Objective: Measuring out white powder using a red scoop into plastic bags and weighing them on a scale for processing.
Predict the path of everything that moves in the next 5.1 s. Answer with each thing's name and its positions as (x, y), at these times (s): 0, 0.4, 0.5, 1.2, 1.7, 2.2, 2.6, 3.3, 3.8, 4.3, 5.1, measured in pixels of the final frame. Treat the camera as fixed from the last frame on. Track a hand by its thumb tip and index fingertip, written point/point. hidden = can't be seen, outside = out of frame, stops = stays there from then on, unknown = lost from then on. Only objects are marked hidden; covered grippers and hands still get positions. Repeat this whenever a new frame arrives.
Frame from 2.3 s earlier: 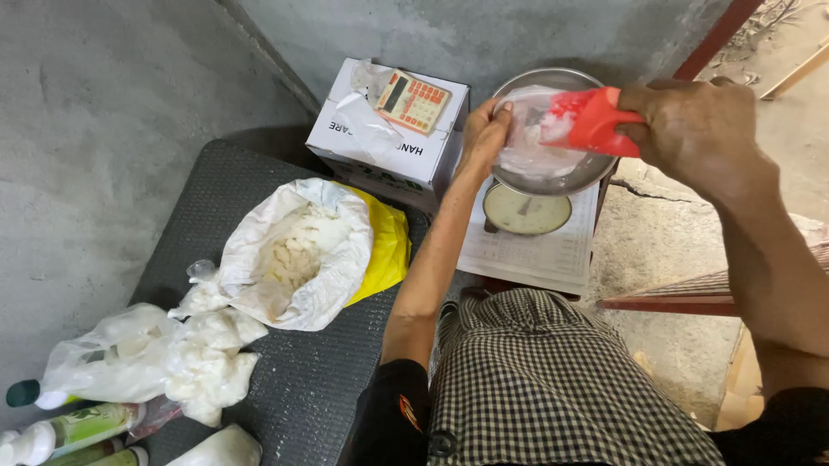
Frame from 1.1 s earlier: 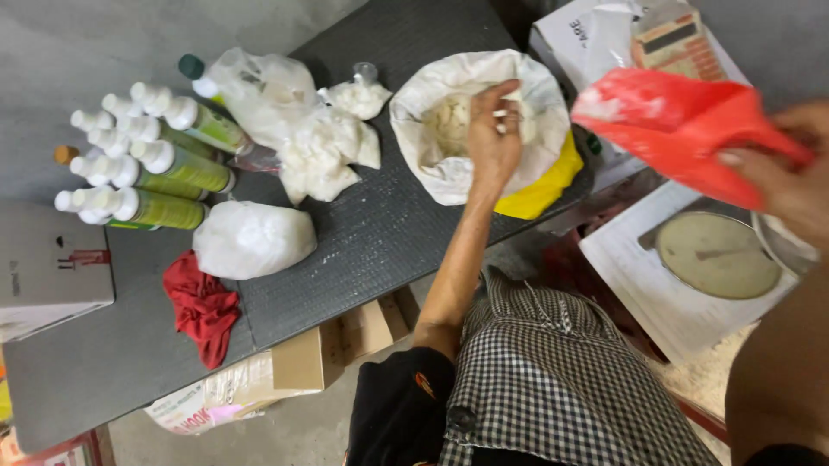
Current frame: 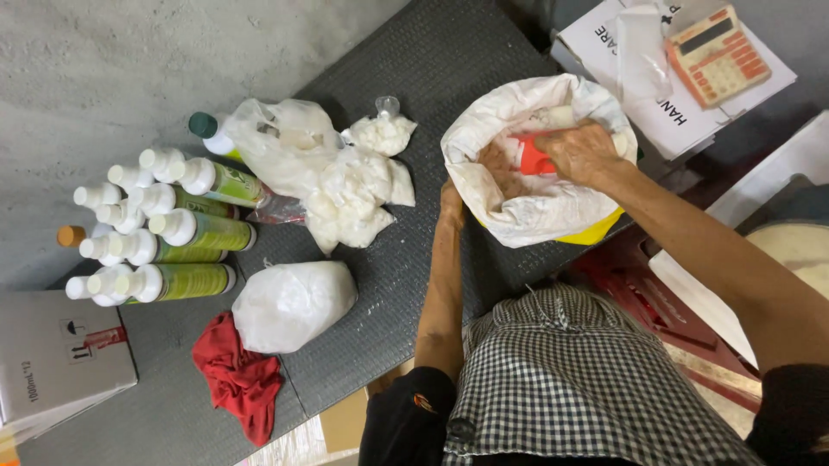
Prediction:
red plastic scoop: (535, 153) (522, 160) (520, 155) (551, 150) (584, 154) (646, 176) outside outside outside outside outside
left hand: (457, 168)/(471, 166) (465, 169)/(471, 166) (467, 169)/(472, 164) (449, 161)/(462, 154) (436, 148)/(440, 139) (496, 132)/(496, 112) (658, 162)/(675, 141) outside outside outside outside
right hand: (554, 152)/(542, 148) (545, 161)/(535, 150) (544, 164)/(534, 152) (580, 158)/(585, 138) (610, 172)/(622, 151) (670, 202)/(693, 191) outside outside outside outside outside

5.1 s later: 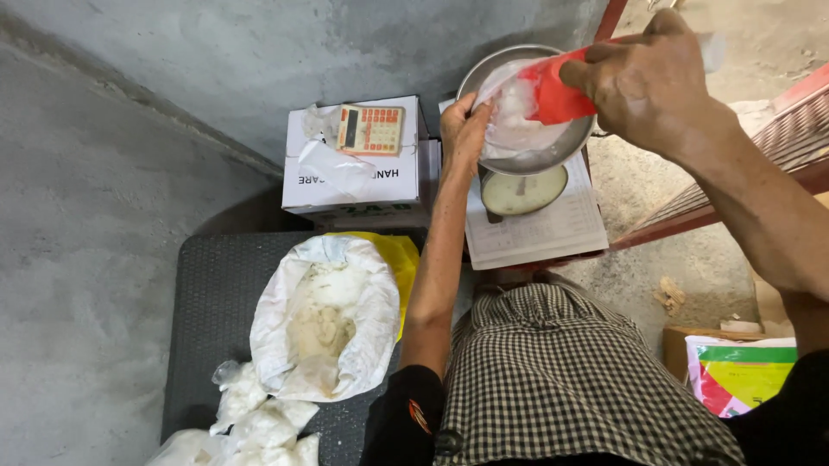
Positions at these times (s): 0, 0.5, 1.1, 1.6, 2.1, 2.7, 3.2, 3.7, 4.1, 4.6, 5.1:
red plastic scoop: (554, 91) (557, 100) (563, 102) (599, 75) (443, 134) (274, 318) (266, 323) (267, 332) (266, 326) (281, 296) (383, 184)
clear plastic bag of white powder: (513, 111) (512, 116) (512, 117) (449, 113) stops
left hand: (489, 105)/(494, 95) (486, 105)/(485, 90) (486, 110)/(479, 96) (453, 119)/(457, 108) (354, 213)/(344, 196) (243, 376)/(192, 406) (268, 380)/(225, 387) (271, 383)/(227, 391) (268, 379)/(226, 388) (264, 366)/(211, 391) (292, 290)/(265, 282)
right hand: (585, 90)/(576, 89) (580, 95)/(570, 91) (598, 95)/(590, 79) (644, 78)/(666, 71) (468, 133)/(474, 119) (292, 305)/(277, 294) (266, 311)/(262, 314) (270, 311)/(257, 311) (278, 312)/(259, 305) (303, 283)/(297, 266) (423, 176)/(427, 169)

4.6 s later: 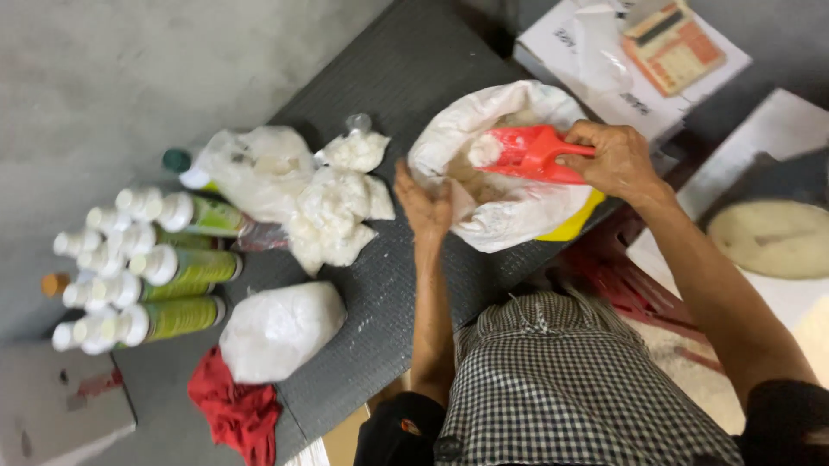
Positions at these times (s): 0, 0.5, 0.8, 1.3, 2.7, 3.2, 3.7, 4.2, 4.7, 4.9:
red plastic scoop: (528, 153) (767, 170) outside outside outside outside outside (761, 138) (520, 155) (531, 152)
left hand: (446, 185)/(399, 161) (568, 163)/(561, 133) (722, 188)/(736, 160) outside outside outside outside (572, 149)/(581, 155) (475, 166)/(488, 161) (489, 159)/(494, 147)
right hand: (560, 164)/(570, 145) outside outside outside outside outside outside outside (548, 151)/(548, 125) (523, 142)/(521, 108)

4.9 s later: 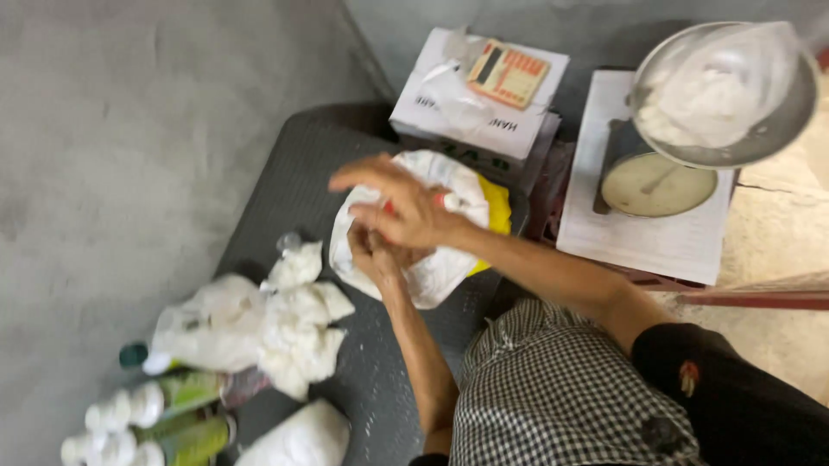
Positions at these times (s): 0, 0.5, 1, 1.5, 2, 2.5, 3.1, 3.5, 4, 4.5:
red plastic scoop: (404, 207) (434, 217) stops
clear plastic bag of white powder: (712, 91) (712, 91) (732, 102) (789, 68) (828, 57) (796, 62) (685, 100) (491, 208) (391, 333) (358, 352)
left hand: (373, 229)/(373, 217) (403, 204)/(385, 189) (682, 128)/(653, 84) (728, 26)/(730, 16) outside (796, 21)/outside (691, 176)/(672, 121) (540, 225)/(516, 200) (426, 341)/(419, 316) (360, 368)/(372, 364)
right hand: (357, 218)/(340, 194) (485, 198)/(477, 185) (788, 79)/outside outside (779, 145)/(804, 61) (765, 134)/(770, 72) (645, 145)/(626, 110) (478, 238)/(461, 230) (337, 358)/(314, 345) (292, 297)/(293, 286)

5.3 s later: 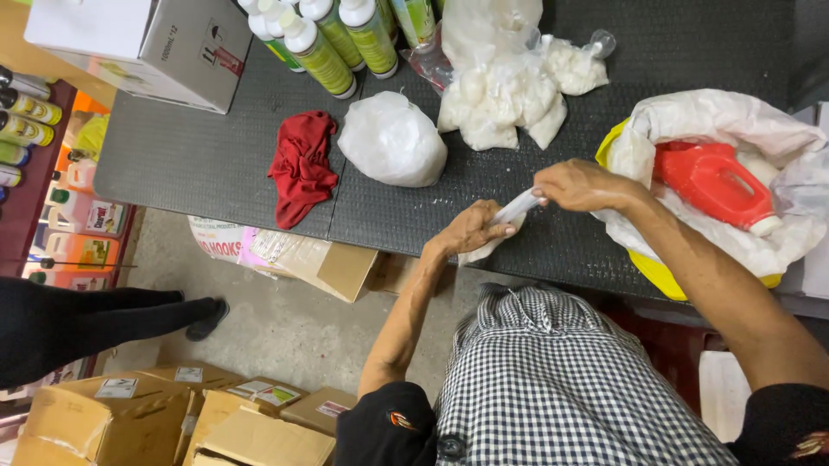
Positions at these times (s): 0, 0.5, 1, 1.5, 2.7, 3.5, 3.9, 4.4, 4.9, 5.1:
clear plastic bag of white powder: (499, 227) (514, 185) (534, 231) (530, 201) (503, 219) (499, 219) (499, 215) (507, 214) (493, 208) (492, 200)
left hand: (511, 228)/(502, 218) (510, 167)/(510, 157) (548, 198)/(547, 191) (507, 186)/(515, 186) (505, 225)/(507, 220) (508, 221)/(510, 218) (512, 228)/(514, 225) (510, 224)/(515, 221) (503, 224)/(505, 216) (497, 221)/(495, 213)
right hand: (537, 193)/(545, 201) (564, 189)/(559, 205) (575, 150)/(566, 153) (552, 148)/(538, 142) (513, 220)/(516, 217) (516, 218)/(518, 216) (516, 221)/(519, 218) (512, 229)/(515, 227) (497, 216)/(505, 210) (490, 210)/(499, 203)

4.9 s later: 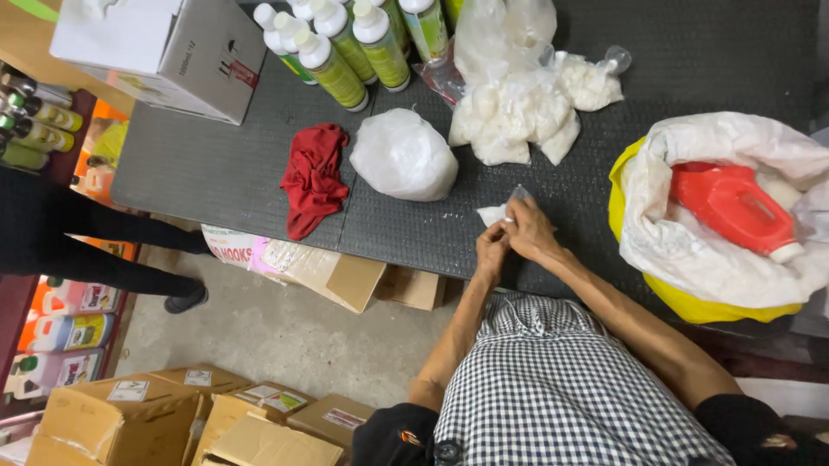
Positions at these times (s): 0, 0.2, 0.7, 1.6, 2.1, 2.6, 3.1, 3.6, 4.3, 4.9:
clear plastic bag of white powder: (500, 214) (497, 204) (535, 148) (525, 130) stops
empty clear plastic bag: hidden hidden hidden (397, 165) (399, 154) (422, 150) (452, 165) (510, 177) (521, 192) (534, 205)
left hand: (510, 229)/(512, 221) (504, 226)/(502, 218) (520, 220)/(515, 197) (379, 160)/(380, 160) (395, 158)/(390, 158) (414, 159)/(421, 155) (402, 154)/(413, 156) (474, 167)/(476, 161) (485, 181)/(480, 172) (501, 210)/(504, 197)
right hand: (505, 220)/(513, 214) (498, 214)/(506, 207) (554, 124)/(564, 122) (437, 196)/(428, 177) (419, 161)/(422, 151) (440, 168)/(437, 154) (505, 151)/(498, 146) (562, 165)/(555, 165) (570, 173)/(561, 173) (575, 181)/(574, 173)

